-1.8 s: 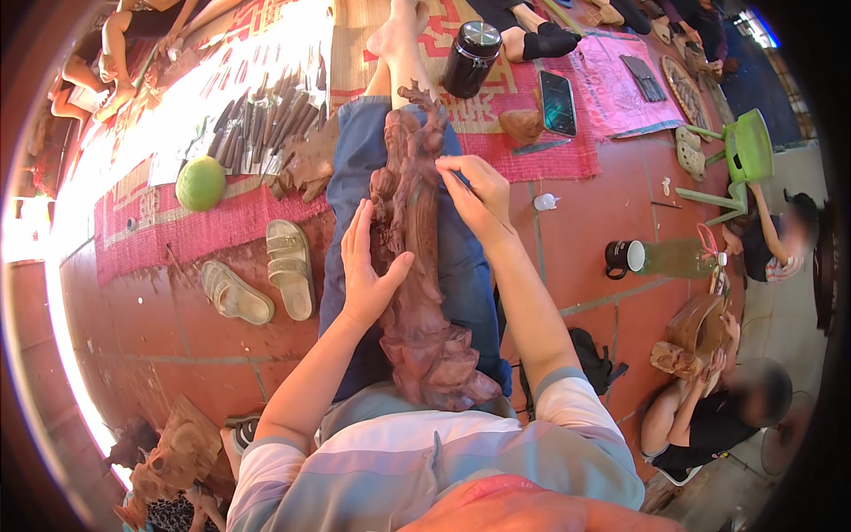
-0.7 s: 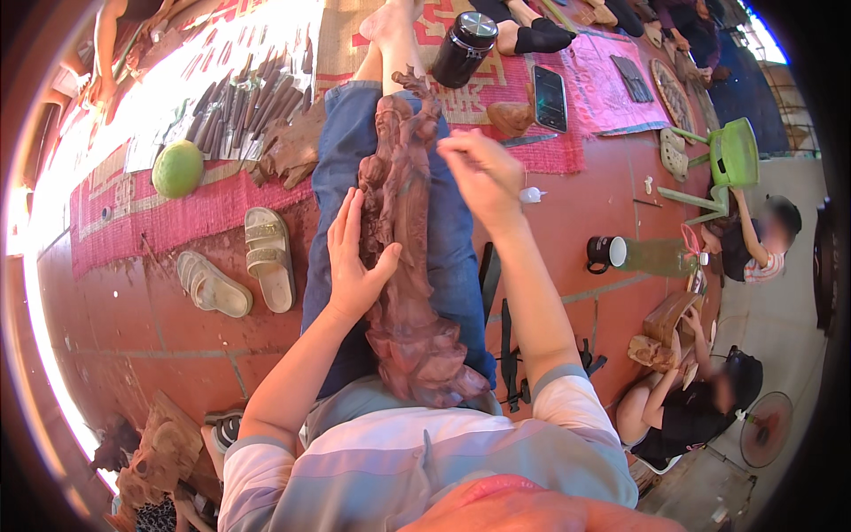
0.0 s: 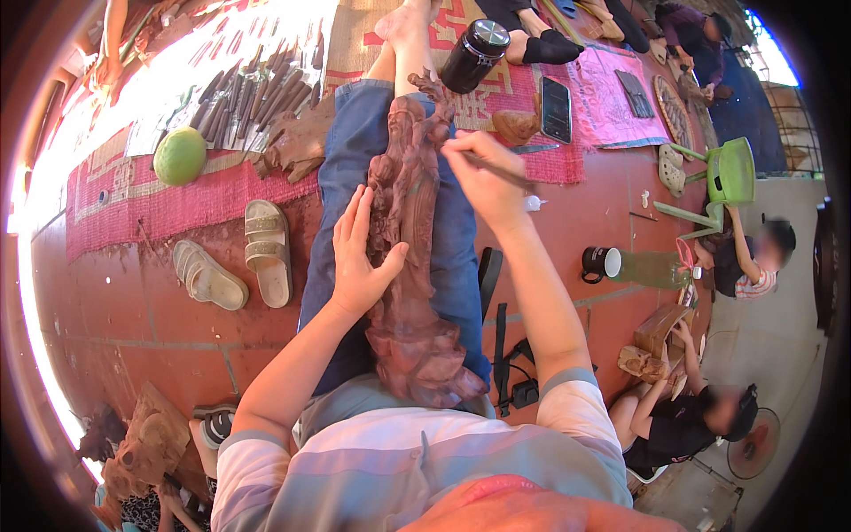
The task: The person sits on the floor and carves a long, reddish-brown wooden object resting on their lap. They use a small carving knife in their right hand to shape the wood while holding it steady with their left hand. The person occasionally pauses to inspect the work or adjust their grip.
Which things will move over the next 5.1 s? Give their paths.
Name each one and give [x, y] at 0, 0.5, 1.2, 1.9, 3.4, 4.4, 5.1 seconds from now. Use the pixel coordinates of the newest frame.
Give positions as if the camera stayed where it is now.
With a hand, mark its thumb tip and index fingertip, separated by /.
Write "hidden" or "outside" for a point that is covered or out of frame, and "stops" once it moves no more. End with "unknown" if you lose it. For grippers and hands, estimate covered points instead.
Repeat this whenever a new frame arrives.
flat metal carving knife: [489, 166] [462, 155] [530, 147] hidden hidden hidden hidden
reddish-brown carved wooden statue: [410, 253] [410, 252] [411, 252] [409, 252] [393, 243] [395, 241] [394, 254]
left hand: [400, 248]/[367, 190] [402, 247]/[368, 190] [404, 247]/[368, 189] [404, 248]/[369, 192] [372, 219]/[351, 177] [371, 221]/[351, 177] [379, 229]/[357, 184]
right hand: [460, 143]/[466, 142] [445, 146]/[451, 144] [470, 125]/[475, 129] [433, 154]/[434, 148] [436, 132]/[443, 130] [411, 130]/[414, 121] [414, 144]/[412, 136]

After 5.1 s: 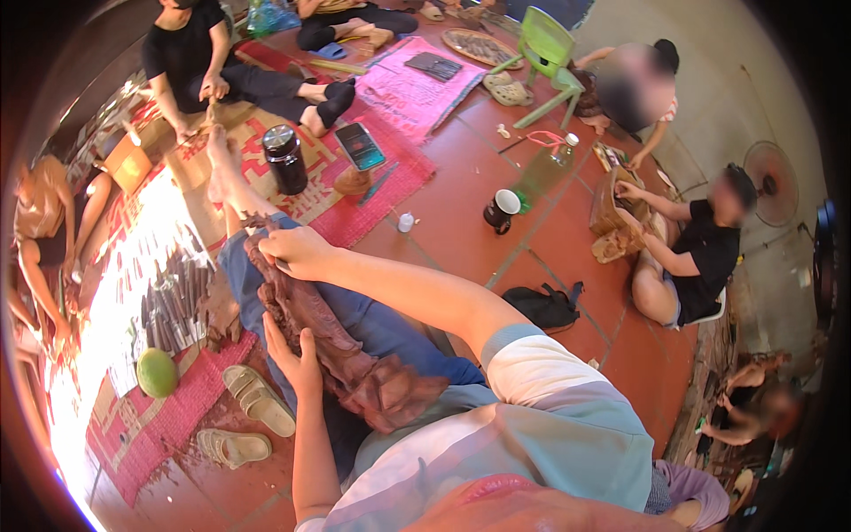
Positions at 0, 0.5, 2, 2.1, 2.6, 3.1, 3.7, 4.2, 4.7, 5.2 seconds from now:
flat metal carving knife: hidden hidden [318, 213] [325, 210] [303, 241] [299, 246] [299, 230] [313, 232] [316, 224] [294, 249]
left hand: [303, 332]/[267, 314] [312, 333]/[269, 315] [320, 329]/[273, 312] stops
right hand: [278, 261]/[273, 257] [288, 257]/[282, 255] [297, 228]/[293, 227] [297, 229]/[296, 226] [289, 250]/[287, 249] [285, 253]/[284, 250] [286, 243]/[286, 242] [289, 235]/[291, 235] [294, 232]/[297, 231] [291, 243]/[293, 244]

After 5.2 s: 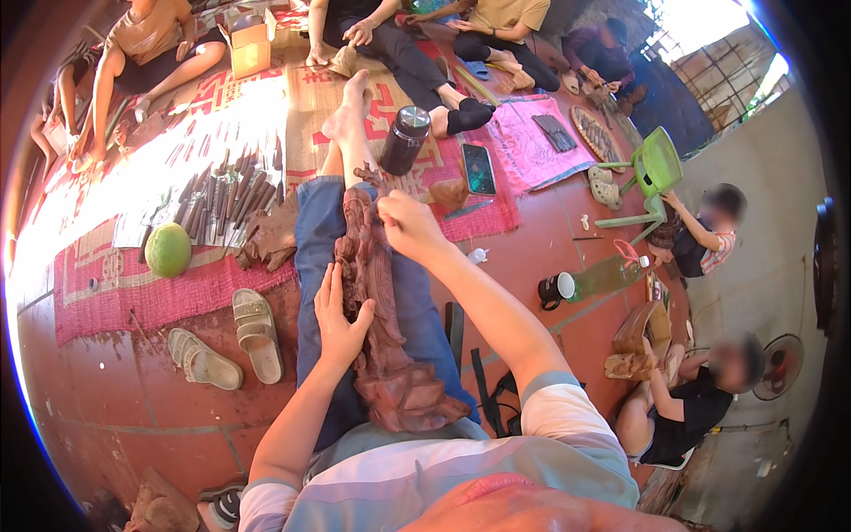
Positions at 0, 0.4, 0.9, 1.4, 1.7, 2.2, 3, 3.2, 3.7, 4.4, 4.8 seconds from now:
flat metal carving knife: [391, 222] [396, 224] [388, 222] [412, 218] [427, 209] [418, 216] [400, 211] [466, 197] [466, 212] [470, 255] [451, 269]
right hand: [391, 215]/[393, 217] [383, 220]/[384, 220] [380, 220]/[383, 218] [388, 217]/[390, 217] [392, 212]/[400, 212] [391, 211]/[392, 214] [384, 212]/[387, 211] [424, 195]/[430, 194] [430, 190]/[438, 194] [441, 235]/[442, 231] [432, 259]/[426, 243]

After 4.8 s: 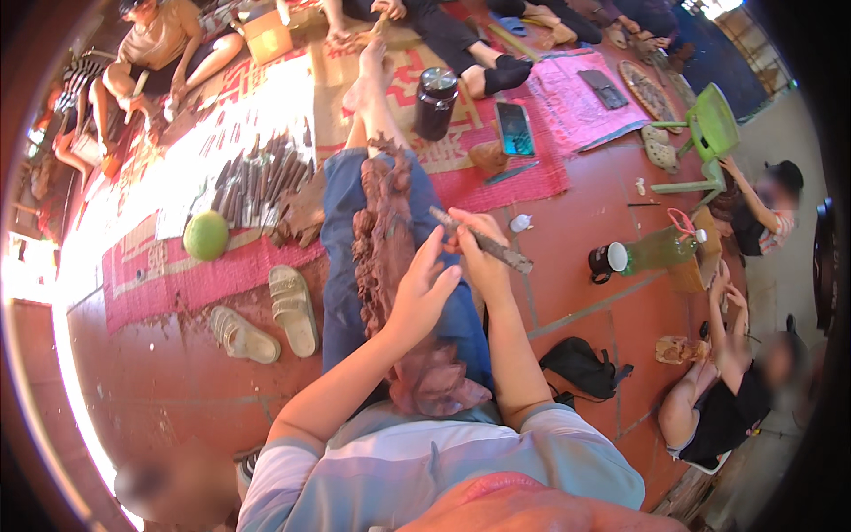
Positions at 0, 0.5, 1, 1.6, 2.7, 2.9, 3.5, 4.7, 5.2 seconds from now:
flat metal carving knife: [481, 241] [444, 213] [445, 215] [447, 219] [448, 216] [444, 218] [447, 219] [457, 226] [476, 211]
left hand: [455, 271]/[437, 228] [467, 243]/[429, 202] [478, 268]/[441, 209] [463, 255]/[425, 206] [468, 264]/[434, 210] [465, 260]/[429, 206] [467, 261]/[420, 209] [465, 272]/[443, 213] [481, 262]/[453, 204]
right hand: [461, 229]/[453, 213] [431, 211]/[434, 201] [444, 211]/[447, 204] [432, 208]/[433, 202] [435, 211]/[435, 204] [425, 212]/[429, 205] [424, 212]/[426, 204] [438, 213]/[441, 210] [449, 203]/[454, 196]

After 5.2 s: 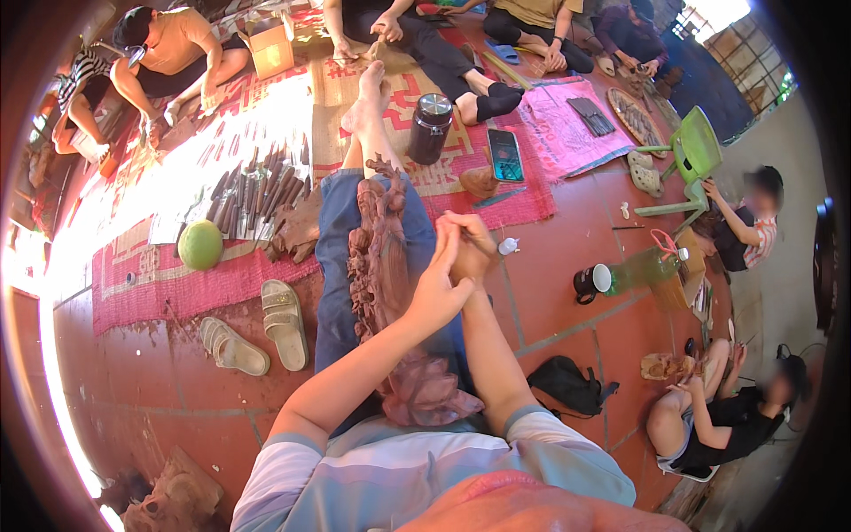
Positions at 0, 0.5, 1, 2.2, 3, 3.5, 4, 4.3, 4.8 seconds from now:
flat metal carving knife: [463, 231] [446, 232] [478, 232] [486, 226] [463, 216] [453, 230] [494, 239] [474, 238] [451, 224]
left hand: [467, 280]/[440, 224] [462, 276]/[429, 221] [468, 275]/[436, 215] [476, 267]/[452, 210] [473, 262]/[444, 211] [461, 278]/[437, 218] [476, 291]/[475, 226] [475, 283]/[447, 224] [468, 265]/[440, 212]
right hand: [437, 224]/[441, 217] [423, 225]/[426, 218] [436, 216]/[438, 211] [444, 212]/[448, 206] [441, 210]/[444, 207] [431, 219]/[439, 218] [470, 224]/[476, 223] [446, 227]/[452, 221] [453, 223]/[458, 217]

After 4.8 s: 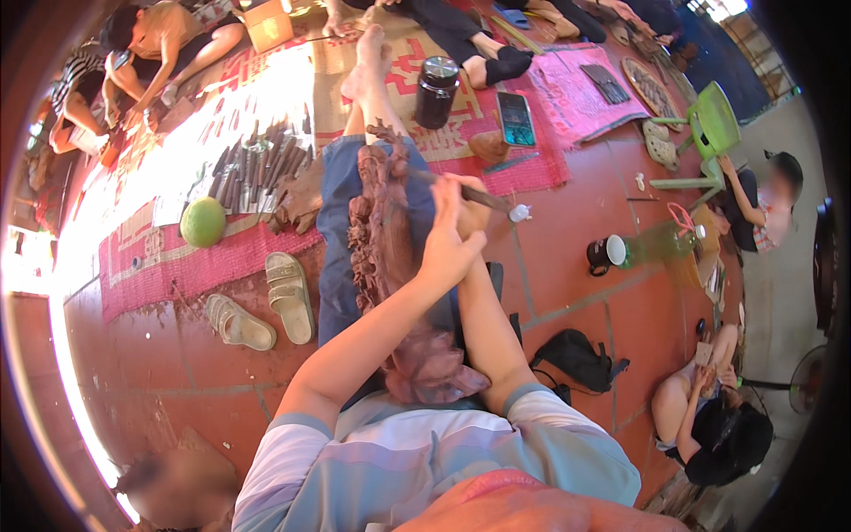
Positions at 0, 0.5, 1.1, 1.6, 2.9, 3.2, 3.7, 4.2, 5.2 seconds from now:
flat metal carving knife: [463, 192] [479, 205] [475, 206] [474, 211] [452, 201] [467, 210] [450, 199] [454, 200] [486, 202]
left hand: [480, 236]/[451, 179] [488, 247]/[461, 194] [487, 243]/[458, 191] [485, 252]/[459, 199] [477, 247]/[448, 195] [476, 242]/[447, 194] [483, 244]/[441, 195] [477, 244]/[451, 198] [406, 219]/[394, 180]
right hand: [465, 191]/[470, 185] [460, 198]/[464, 193] [456, 210]/[461, 204] [454, 210]/[459, 204] [438, 212]/[444, 204] [439, 198]/[445, 190] [443, 202]/[450, 197] [445, 194]/[451, 192] [471, 189]/[474, 187]

